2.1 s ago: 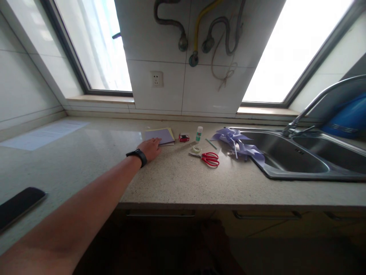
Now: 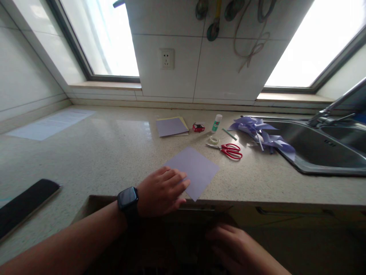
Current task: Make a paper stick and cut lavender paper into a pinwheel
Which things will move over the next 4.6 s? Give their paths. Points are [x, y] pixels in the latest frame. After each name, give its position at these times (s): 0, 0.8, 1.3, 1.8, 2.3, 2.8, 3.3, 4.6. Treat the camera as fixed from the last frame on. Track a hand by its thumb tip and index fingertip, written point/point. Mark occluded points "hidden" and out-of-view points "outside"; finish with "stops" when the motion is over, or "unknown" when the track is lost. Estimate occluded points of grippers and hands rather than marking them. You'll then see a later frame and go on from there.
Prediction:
lavender square paper sheet: [190, 171] [194, 175] [195, 176] [193, 174] [192, 171] [192, 173] [196, 179] [199, 180]
left hand: [184, 200]/[189, 184] [183, 201]/[190, 192] [184, 202]/[192, 194] [183, 200]/[192, 192] [182, 197]/[190, 188] [182, 199]/[190, 190] [182, 201]/[191, 190] [178, 189]/[186, 184]
right hand: [219, 246]/[210, 244] [203, 210]/[199, 205] [200, 208]/[197, 206] [204, 201]/[194, 198] [205, 198]/[198, 195] [205, 203]/[200, 195] [208, 201]/[203, 196] [218, 193]/[218, 181]

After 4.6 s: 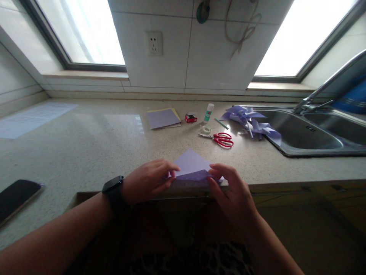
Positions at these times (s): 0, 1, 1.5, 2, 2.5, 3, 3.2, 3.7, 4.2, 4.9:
lavender square paper sheet: [192, 168] [192, 171] [192, 170] [195, 169] [193, 169] [186, 162] [185, 163] [187, 165] [189, 162] [188, 161]
left hand: [171, 179]/[179, 173] [173, 181]/[180, 170] [171, 176]/[181, 168] [169, 176]/[180, 169] [171, 178]/[182, 173] [172, 186]/[183, 183] [173, 187]/[182, 185] [181, 195]/[191, 188] [178, 193]/[194, 182] [175, 192]/[192, 179]
right hand: [211, 179]/[210, 168] [204, 170]/[203, 161] [203, 166]/[203, 157] [215, 174]/[213, 165] [214, 181]/[208, 171] [215, 182]/[212, 168] [208, 185]/[202, 176] [204, 188]/[202, 185] [207, 187]/[203, 185] [203, 186]/[199, 183]

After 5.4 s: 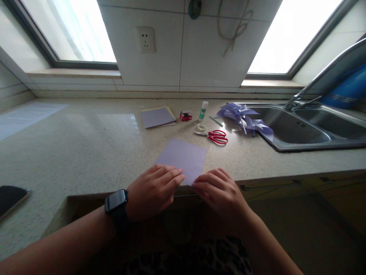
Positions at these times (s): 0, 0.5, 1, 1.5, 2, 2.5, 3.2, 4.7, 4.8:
left hand: [173, 190]/[186, 178] [172, 190]/[185, 179] [173, 190]/[186, 179] [173, 190]/[185, 178] [174, 189]/[185, 173] [174, 189]/[183, 170] [175, 189]/[183, 170] [177, 188]/[182, 182] [178, 188]/[182, 182]
right hand: [198, 188]/[193, 188] [197, 186]/[192, 185] [196, 185]/[189, 179] [191, 189]/[188, 169] [196, 191]/[189, 175] [190, 195]/[186, 171] [191, 186]/[186, 168] [188, 187]/[183, 185] [188, 187]/[183, 184]

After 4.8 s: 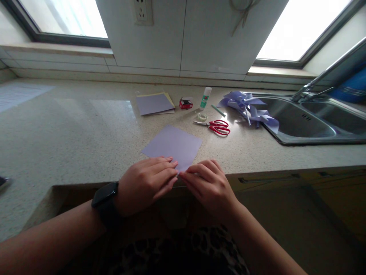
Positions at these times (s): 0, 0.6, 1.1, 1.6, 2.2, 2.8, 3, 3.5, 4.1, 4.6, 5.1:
lavender square paper sheet: [173, 147] [173, 147] [172, 146] [171, 146] [170, 145] [176, 149] [177, 150] [177, 152] [174, 153] stops
left hand: [174, 179]/[180, 173] [174, 178]/[180, 171] [174, 177]/[181, 167] [173, 177]/[180, 166] [173, 178]/[176, 163] [174, 176]/[176, 173] [175, 177]/[176, 176] [176, 178]/[176, 176] [175, 179]/[176, 177] [174, 179]/[178, 175] [173, 176]/[176, 170]
right hand: [185, 178]/[181, 175] [183, 179]/[179, 165] [184, 180]/[180, 159] [186, 181]/[181, 166] [182, 182]/[178, 161] [182, 178]/[178, 173] [183, 179]/[179, 177] [183, 178]/[181, 179] [184, 179]/[181, 177] [184, 179]/[182, 178] [185, 176]/[181, 173]

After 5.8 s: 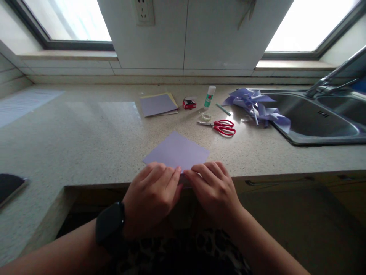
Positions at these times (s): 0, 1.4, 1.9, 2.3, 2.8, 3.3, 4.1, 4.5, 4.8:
lavender square paper sheet: [177, 155] [182, 154] [184, 154] [184, 154] [185, 153] [184, 155] stops
left hand: [180, 184]/[183, 169] [190, 195]/[191, 170] [188, 187]/[191, 170] [179, 175]/[182, 173] [178, 178]/[183, 172] [177, 178]/[182, 177] [176, 180]/[181, 175] [176, 179]/[180, 180] [176, 179]/[179, 181]
right hand: [189, 178]/[186, 175] [203, 168]/[193, 149] [197, 173]/[192, 166] [195, 174]/[193, 173] [196, 176]/[191, 175] [193, 175]/[192, 178] [195, 177]/[190, 174] [191, 177]/[189, 180] [191, 178]/[190, 181]

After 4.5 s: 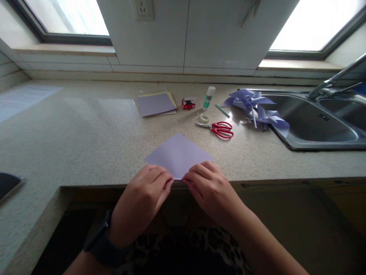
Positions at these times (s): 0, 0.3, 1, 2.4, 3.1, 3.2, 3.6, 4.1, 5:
left hand: [170, 182]/[174, 183] [171, 182]/[173, 184] [172, 183]/[174, 186] [176, 186]/[177, 187] [175, 187]/[179, 184] [174, 187]/[180, 182] [173, 186]/[178, 181] [173, 188]/[180, 181] [172, 184]/[177, 181]

